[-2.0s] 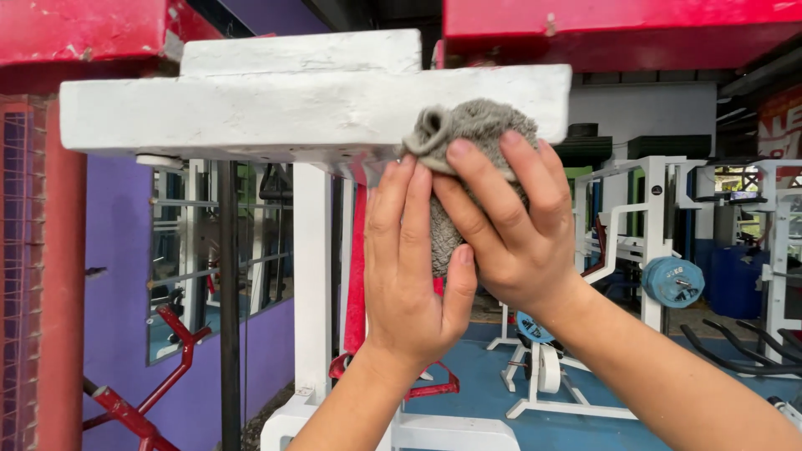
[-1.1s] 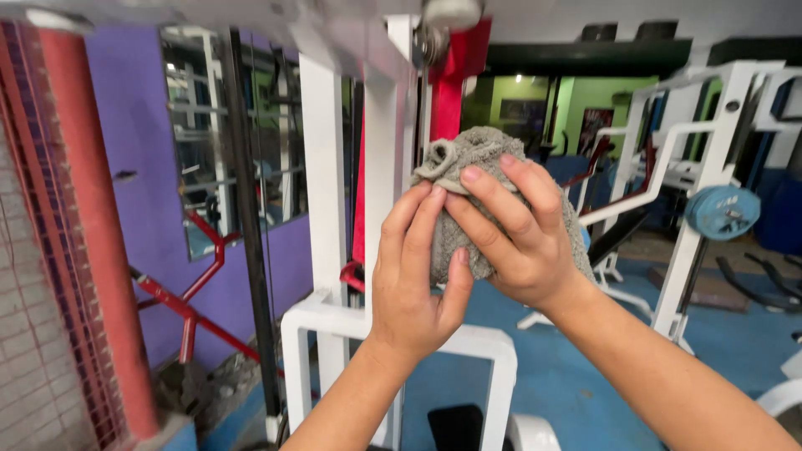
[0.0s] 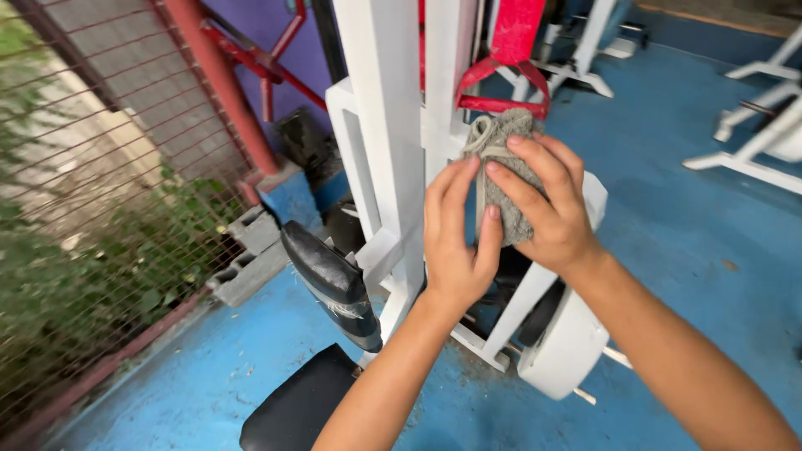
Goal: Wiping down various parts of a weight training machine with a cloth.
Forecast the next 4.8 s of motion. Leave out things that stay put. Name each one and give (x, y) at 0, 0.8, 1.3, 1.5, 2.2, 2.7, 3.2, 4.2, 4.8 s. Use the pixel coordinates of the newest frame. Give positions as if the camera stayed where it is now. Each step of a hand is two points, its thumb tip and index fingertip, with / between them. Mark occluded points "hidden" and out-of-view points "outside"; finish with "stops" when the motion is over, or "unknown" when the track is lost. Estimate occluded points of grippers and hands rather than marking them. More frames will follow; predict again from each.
gray cloth: (504, 169) (351, 190) (352, 247) (354, 256) (310, 281) (341, 288) (337, 267) (299, 232) (294, 206)
left hand: (493, 205)/(476, 157) (333, 224)/(311, 187) (335, 259)/(315, 236) (334, 269)/(315, 248) (335, 309)/(308, 292) (330, 305)/(306, 287) (319, 286)/(297, 267) (286, 268)/(266, 249) (291, 260)/(268, 243)
right hand: (485, 197)/(485, 162) (327, 201)/(344, 170) (326, 270)/(325, 245) (326, 284)/(334, 252) (303, 301)/(293, 278) (346, 301)/(336, 273) (314, 283)/(335, 249) (265, 259)/(268, 229) (270, 223)/(284, 192)

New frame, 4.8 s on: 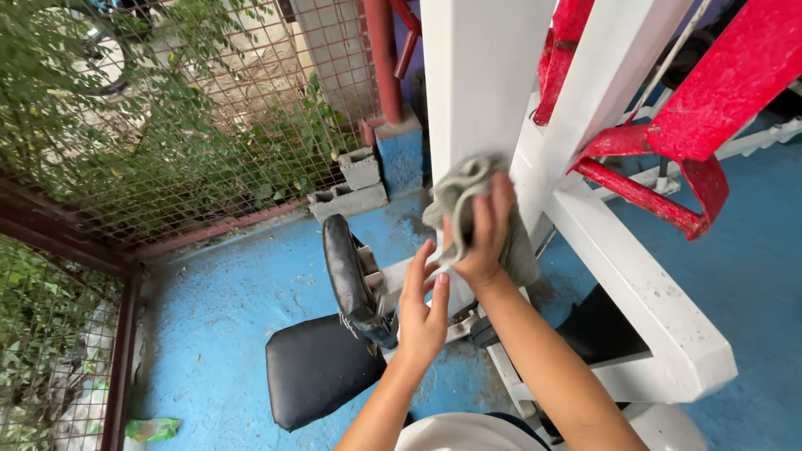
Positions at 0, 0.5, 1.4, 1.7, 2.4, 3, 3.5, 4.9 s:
gray cloth: (479, 213) (487, 177) (463, 227) (492, 152) (510, 128) (493, 134) (491, 122) (445, 180)
left hand: (444, 276)/(429, 242) (430, 263)/(418, 228) (418, 242)/(392, 199) (422, 236)/(393, 189) (417, 224)/(396, 174) (426, 217)/(396, 159) (428, 215)/(390, 150) (407, 224)/(365, 160)
right hand: (442, 218)/(475, 192) (449, 182)/(492, 141) (427, 243)/(439, 217) (451, 163)/(504, 105) (498, 134)/(496, 79) (431, 143)/(470, 83) (442, 126)/(482, 67) (378, 193)/(392, 144)

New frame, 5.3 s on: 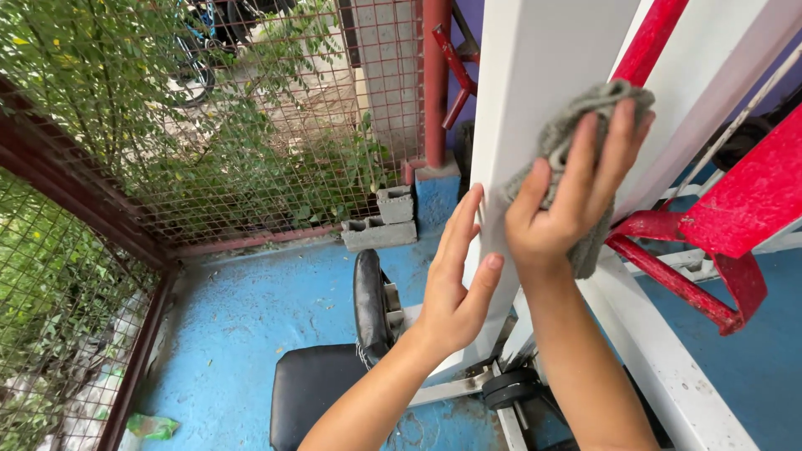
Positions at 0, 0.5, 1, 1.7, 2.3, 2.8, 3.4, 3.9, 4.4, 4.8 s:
gray cloth: (580, 160) (563, 211) (531, 245) (550, 203) (578, 161) (574, 128) (582, 117) (524, 113) (554, 38) outside
left hand: (499, 260)/(479, 194) (503, 260)/(474, 193) (474, 262)/(469, 200) (499, 262)/(476, 173) (497, 231)/(475, 135) (474, 203)/(465, 116) (489, 197)/(458, 79) (426, 180)/(404, 59) (423, 163)/(391, 32) (431, 135)/(407, 16)
right hand: (546, 156)/(586, 114) (522, 207)/(557, 168) (464, 255)/(481, 218) (496, 196)/(535, 163) (523, 143)/(568, 96) (496, 115)/(526, 50) (512, 113)/(542, 51) (415, 96)/(426, 34) (425, 17)/outside outside

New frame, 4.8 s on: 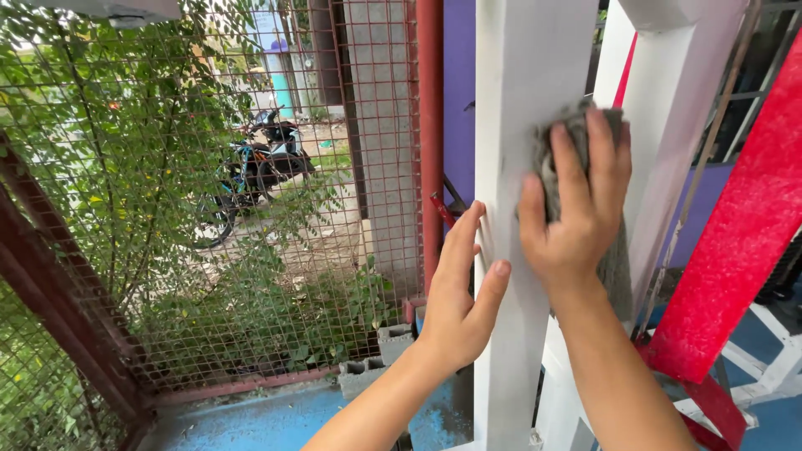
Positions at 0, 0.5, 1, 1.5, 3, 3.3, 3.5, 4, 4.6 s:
gray cloth: (583, 182) (573, 215) (540, 194) (528, 195) (523, 231) (549, 107) (539, 186) (524, 153) (543, 144)
left hand: (506, 267)/(479, 207) (488, 304)/(483, 251) (518, 293)/(492, 230) (592, 239)/(554, 157) (531, 236)/(551, 183) (575, 101)/(589, 26) (577, 208)/(579, 140) (535, 136)/(498, 54) (579, 149)/(560, 64)
right hand: (530, 176)/(553, 130) (527, 209)/(536, 172) (520, 230)/(575, 144) (529, 187)/(553, 126) (578, 267)/(567, 210) (543, 256)/(561, 211) (582, 260)/(572, 221) (528, 251)/(551, 214) (528, 249)/(542, 216)

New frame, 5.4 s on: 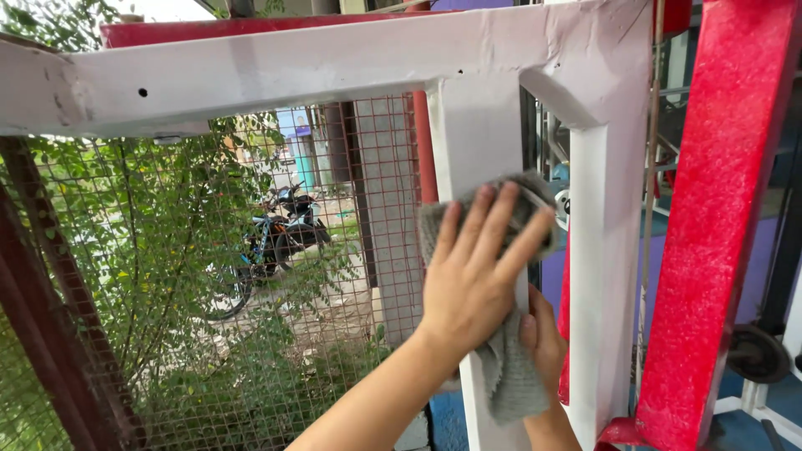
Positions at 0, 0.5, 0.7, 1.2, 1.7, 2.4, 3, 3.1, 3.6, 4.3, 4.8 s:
gray cloth: (493, 257) (499, 273) (478, 317) (485, 410) (525, 411) outside outside outside outside outside outside
left hand: (513, 252)/(547, 209) (536, 269)/(545, 224) (492, 324)/(523, 288) (513, 423)/(526, 388) (562, 415)/(572, 387) outside outside outside outside outside outside
right hand: (528, 318)/(524, 289) (563, 352)/(537, 312) (572, 399)/(552, 343) outside/(650, 444) outside outside outside outside outside outside outside

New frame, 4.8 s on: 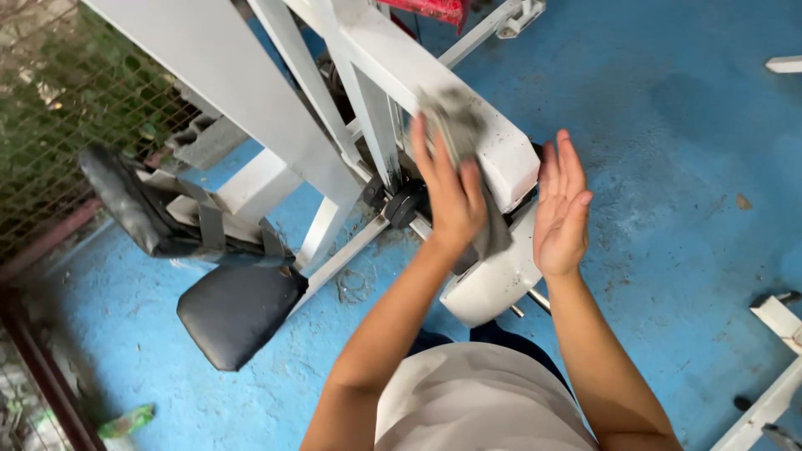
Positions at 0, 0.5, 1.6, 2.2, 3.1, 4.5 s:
gray cloth: (456, 144) (489, 193) (472, 252) (476, 241) (459, 210) (480, 220)
left hand: (470, 159)/(445, 120) (536, 219)/(542, 197) (455, 273)/(443, 245) (428, 270)/(426, 248) (425, 268)/(412, 239) (438, 272)/(423, 245)
right hand: (593, 193)/(569, 137) (592, 193)/(561, 150) (477, 226)/(486, 206) (470, 228)/(462, 226) (426, 234)/(478, 199) (470, 225)/(484, 216)

